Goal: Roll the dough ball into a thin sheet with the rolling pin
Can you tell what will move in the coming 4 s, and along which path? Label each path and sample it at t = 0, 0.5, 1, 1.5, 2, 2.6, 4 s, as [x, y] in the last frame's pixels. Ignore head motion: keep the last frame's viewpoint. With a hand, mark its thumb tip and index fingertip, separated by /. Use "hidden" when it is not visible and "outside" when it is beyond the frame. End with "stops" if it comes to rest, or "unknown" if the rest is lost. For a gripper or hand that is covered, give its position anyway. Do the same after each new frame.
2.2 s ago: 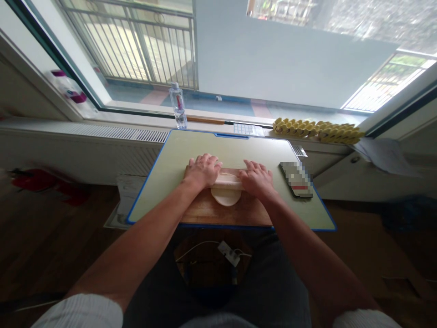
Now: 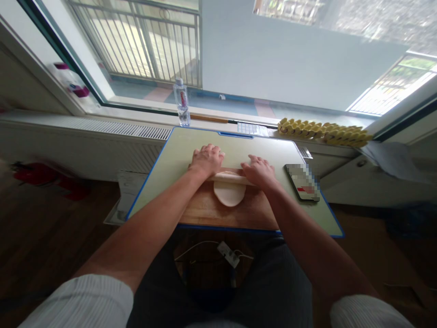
wooden rolling pin: [231, 179] [230, 189] [231, 192] [230, 182] [229, 179] [229, 184] [230, 184]
left hand: [224, 154]/[220, 153] [223, 168]/[220, 162] [223, 175]/[220, 167] [224, 159]/[220, 156] [225, 153]/[220, 150] [224, 163]/[220, 159] [224, 164]/[220, 158]
right hand: [244, 163]/[250, 156] [246, 175]/[252, 165] [246, 182]/[252, 171] [244, 168]/[250, 159] [243, 163]/[249, 155] [244, 172]/[249, 163] [244, 171]/[247, 162]

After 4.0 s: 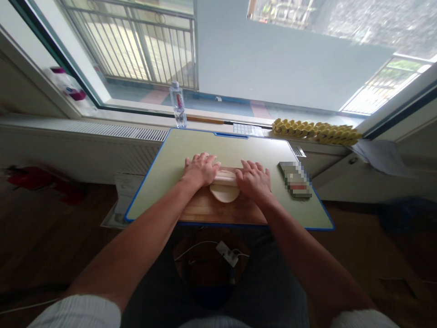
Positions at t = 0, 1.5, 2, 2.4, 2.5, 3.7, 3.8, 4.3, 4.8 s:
wooden rolling pin: [226, 182] [226, 174] [227, 185] [228, 202] [227, 197] [226, 181] [227, 183] [227, 190] [228, 195]
left hand: [219, 163]/[216, 158] [219, 151]/[216, 151] [218, 171]/[213, 166] [215, 193]/[208, 177] [215, 191]/[208, 177] [218, 168]/[217, 163] [219, 170]/[217, 164] [220, 180]/[215, 168] [219, 193]/[214, 177]
right hand: [239, 170]/[242, 161] [238, 162]/[244, 154] [241, 178]/[245, 172] [242, 201]/[250, 188] [242, 187]/[244, 181] unknown

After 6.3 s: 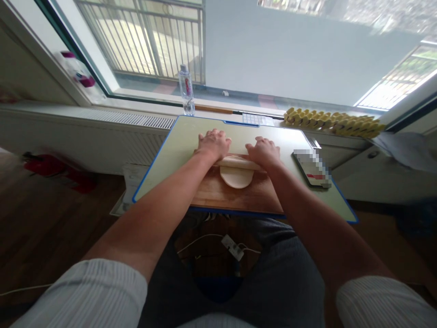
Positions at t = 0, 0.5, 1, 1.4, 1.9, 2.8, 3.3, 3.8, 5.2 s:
wooden rolling pin: [237, 164] [237, 167] [238, 170] [237, 165] [236, 160] [237, 165] [238, 171] [236, 173] [238, 182]
left hand: [230, 138]/[225, 138] [228, 145]/[224, 146] [229, 155]/[223, 158] [231, 150]/[226, 149] [233, 143]/[229, 141] [230, 149]/[226, 144] [228, 168]/[224, 155] [228, 154]/[223, 146] [229, 177]/[223, 162]
right hand: [249, 145]/[255, 142] [250, 148]/[255, 144] [252, 159]/[252, 160] [247, 156]/[246, 149] [239, 145]/[249, 139] [247, 151]/[253, 146] [248, 167]/[254, 159] [248, 149]/[255, 148] [253, 178]/[258, 164]

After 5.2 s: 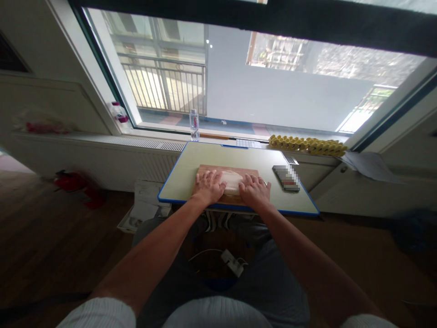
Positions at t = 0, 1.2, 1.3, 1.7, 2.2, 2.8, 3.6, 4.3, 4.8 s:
left hand: [225, 182]/[221, 173] [226, 164]/[222, 163] [226, 161]/[221, 161] [226, 160]/[221, 161] [227, 168]/[222, 166] [224, 180]/[220, 172] [225, 159]/[222, 158] [225, 168]/[223, 167] [226, 167]/[223, 166]
right hand: [242, 183]/[246, 174] [238, 166]/[244, 163] [238, 164]/[245, 162] [238, 162]/[244, 162] [236, 169]/[244, 166] [240, 181]/[246, 172] [239, 163]/[246, 161] [238, 170]/[243, 168] [238, 170]/[242, 167]

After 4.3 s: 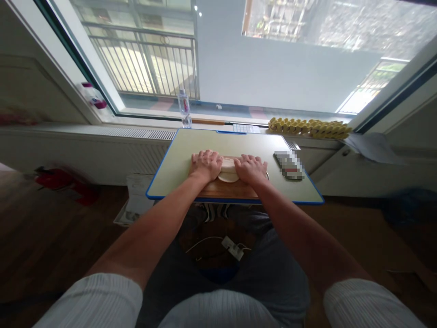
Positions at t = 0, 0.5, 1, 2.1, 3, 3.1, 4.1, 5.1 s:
wooden rolling pin: [229, 169] [228, 169] [229, 162] [230, 161] [228, 175] [229, 175] [228, 163] [228, 157]
left hand: [222, 157]/[219, 157] [222, 156]/[219, 155] [225, 147]/[220, 145] [224, 143]/[219, 144] [221, 165]/[216, 160] [220, 168]/[214, 160] [221, 151]/[219, 149] [219, 136]/[217, 137]
right hand: [236, 159]/[241, 157] [236, 159]/[240, 155] [234, 149]/[242, 147] [235, 147]/[242, 146] [237, 166]/[243, 163] [237, 169]/[245, 164] [235, 151]/[240, 147] [235, 139]/[238, 140]

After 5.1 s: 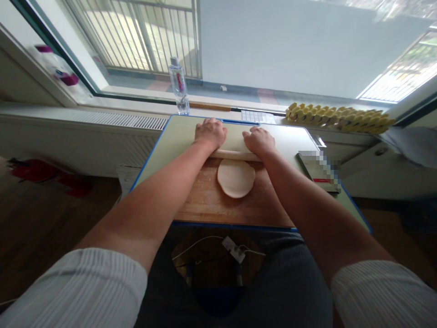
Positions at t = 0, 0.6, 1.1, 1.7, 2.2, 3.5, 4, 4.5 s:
wooden rolling pin: [235, 156] [235, 161] [235, 175] [236, 199] [234, 187] [233, 177] [232, 171] [233, 170]
left hand: [224, 127]/[221, 129] [225, 141]/[223, 141] [227, 162]/[221, 156] [220, 206]/[214, 180] [222, 182]/[219, 165] [224, 169]/[222, 159] [224, 158]/[222, 156] [225, 155]/[223, 154]
right hand: [245, 132]/[249, 133] [244, 144]/[252, 141] [248, 167]/[253, 167] [245, 216]/[262, 192] [245, 189]/[260, 170] [245, 175]/[256, 161] [244, 163]/[250, 158] [244, 160]/[245, 162]

